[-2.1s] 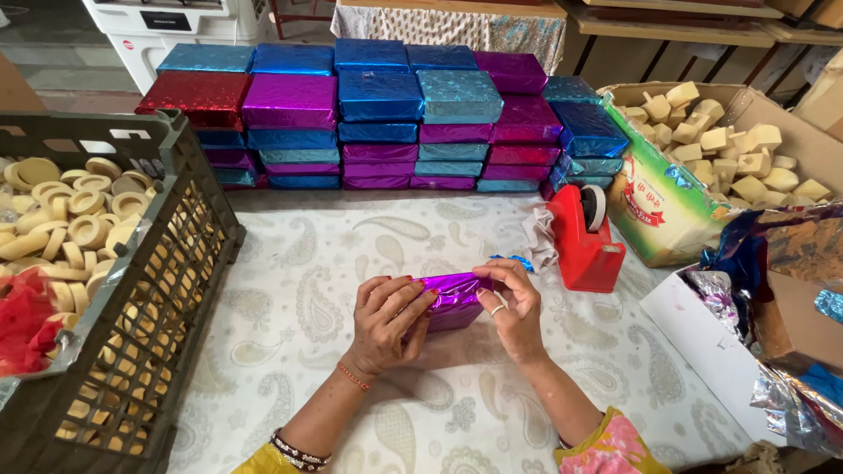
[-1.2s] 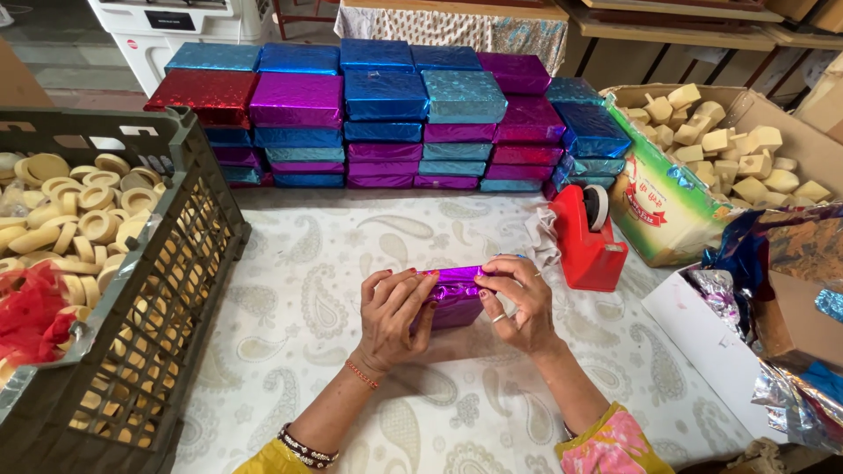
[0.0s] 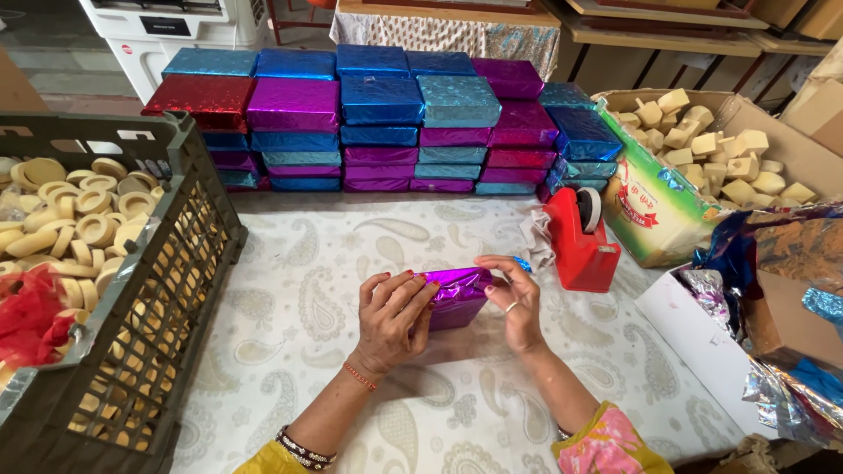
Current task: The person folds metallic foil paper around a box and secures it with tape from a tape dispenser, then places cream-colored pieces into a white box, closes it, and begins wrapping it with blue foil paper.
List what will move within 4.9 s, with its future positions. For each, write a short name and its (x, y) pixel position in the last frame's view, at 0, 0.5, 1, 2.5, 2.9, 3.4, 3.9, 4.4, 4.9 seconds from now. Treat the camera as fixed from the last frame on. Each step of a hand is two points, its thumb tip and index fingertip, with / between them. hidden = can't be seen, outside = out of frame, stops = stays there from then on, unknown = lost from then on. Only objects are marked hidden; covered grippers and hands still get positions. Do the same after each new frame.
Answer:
right hand: (490, 289)/(482, 267) (488, 293)/(484, 281) (486, 290)/(484, 286) (484, 287)/(488, 272) (485, 289)/(494, 266) (509, 286)/(500, 260) (506, 270)/(512, 259) (622, 236)/(625, 236) (607, 242)/(609, 248)

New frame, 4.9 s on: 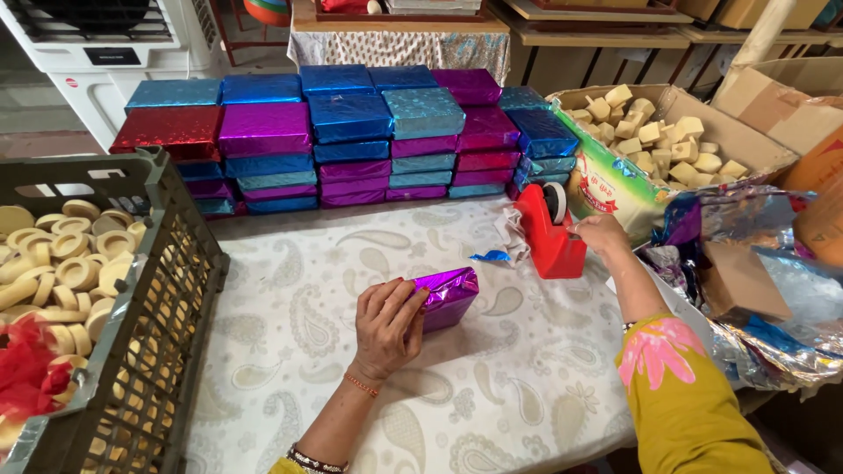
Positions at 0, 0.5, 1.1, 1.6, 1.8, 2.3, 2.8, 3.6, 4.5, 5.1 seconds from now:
right hand: (569, 227)/(571, 232) (577, 219)/(579, 219) (578, 234)/(584, 229) (578, 242)/(584, 242) (581, 247)/(587, 246) (578, 238)/(578, 249) (577, 243)/(576, 250) (569, 247)/(566, 252) (442, 286)/(445, 292) (441, 295)/(456, 304)

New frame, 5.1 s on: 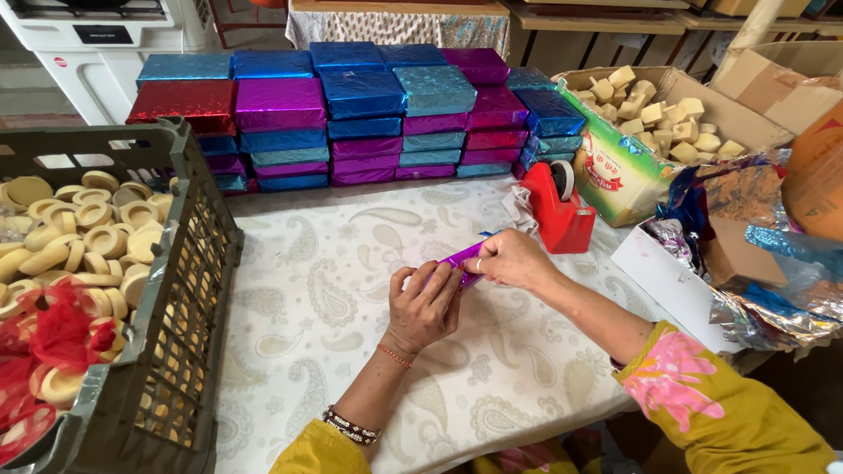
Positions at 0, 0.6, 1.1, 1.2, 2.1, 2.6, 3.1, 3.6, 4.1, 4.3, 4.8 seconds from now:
purple foil-wrapped box: (457, 270) (464, 266) (465, 263) (465, 262) (465, 265) (454, 268) (461, 272) (458, 273) (458, 273) (457, 278) (456, 294)
left hand: (453, 286)/(456, 267) (452, 282)/(455, 263) (448, 279)/(453, 260) (449, 278)/(453, 259) (456, 281)/(439, 251) (443, 277)/(429, 251) (461, 291)/(447, 268) (449, 280)/(428, 254) (456, 285)/(434, 260) (450, 291)/(439, 267) (450, 278)/(435, 242)
right hand: (467, 266)/(481, 274) (486, 284)/(510, 296) (524, 219)/(523, 214) (509, 222)/(506, 213) (492, 257)/(486, 234) (474, 271)/(481, 233) (481, 272)/(481, 235) (478, 274)/(482, 235) (479, 269)/(489, 235) (481, 266)/(485, 241) (482, 277)/(476, 250)

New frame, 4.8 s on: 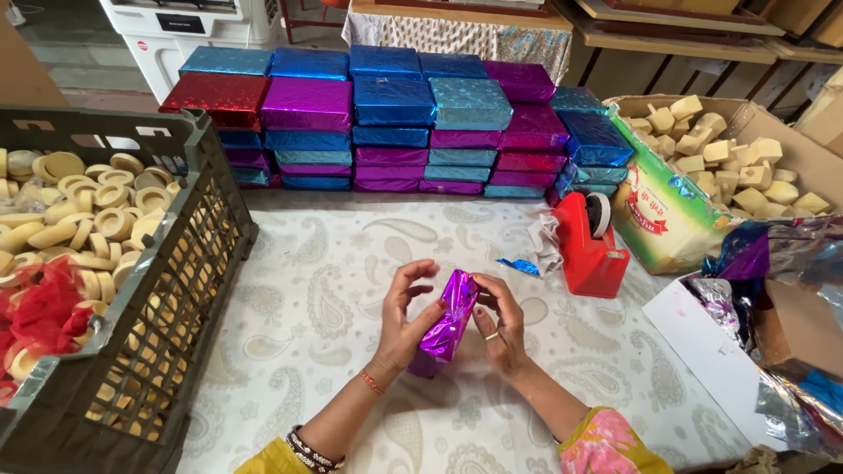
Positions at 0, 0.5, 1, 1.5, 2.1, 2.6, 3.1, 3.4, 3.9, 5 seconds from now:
left hand: (441, 303)/(430, 262) (436, 305)/(439, 265) (448, 324)/(437, 279) (436, 317)/(446, 273) (454, 304)/(450, 295) (452, 306)/(451, 295) (459, 315)/(457, 297) stops
right hand: (476, 307)/(476, 277) (468, 308)/(476, 282) (463, 312)/(466, 289) (464, 308)/(473, 286) (469, 311)/(470, 298) (466, 310)/(465, 298) (470, 307)/(477, 289) (466, 305)/(466, 285) (469, 311)/(470, 293) (470, 307)/(470, 297)

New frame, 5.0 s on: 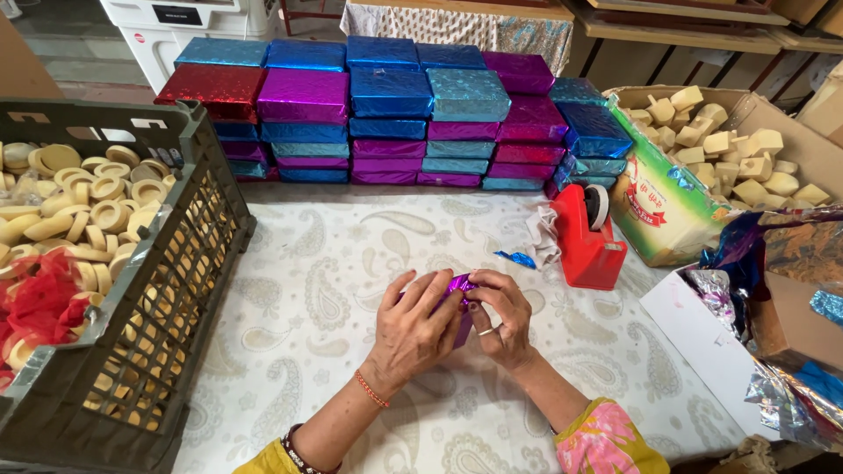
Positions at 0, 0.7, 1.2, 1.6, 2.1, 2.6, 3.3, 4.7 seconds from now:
right hand: (471, 300)/(470, 290) (473, 298)/(471, 285) (494, 287)/(494, 274) (561, 259)/(559, 254) (618, 237)/(623, 240) (611, 236)/(612, 239) (616, 244)/(624, 234) (618, 259)/(627, 258)

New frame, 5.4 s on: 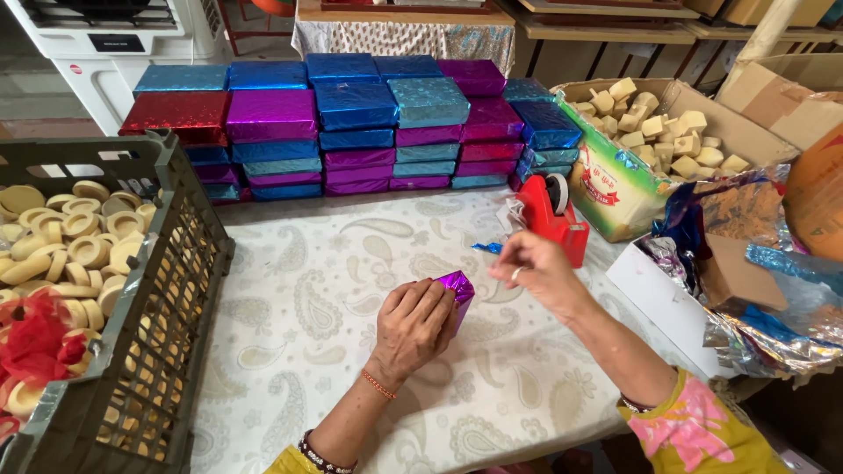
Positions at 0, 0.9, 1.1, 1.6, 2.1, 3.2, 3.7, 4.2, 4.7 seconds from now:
purple foil-wrapped box: (452, 298) (448, 301) (449, 299) (451, 296) (451, 301) (407, 287) (400, 283) (412, 272) (423, 260)
left hand: (453, 304)/(450, 289) (454, 309)/(449, 293) (452, 310)/(449, 292) (452, 307)/(449, 292) (455, 304)/(446, 278) (378, 269)/(361, 265) (368, 266)/(355, 266) (382, 266)/(355, 256) (380, 267)/(389, 260)
right hand: (495, 270)/(503, 260) (463, 294)/(466, 281) (465, 295)/(469, 281) (474, 283)/(473, 285) (461, 276)/(460, 278) (469, 265)/(456, 274) (464, 274)/(449, 263) (441, 304)/(450, 258) (467, 284)/(452, 277)

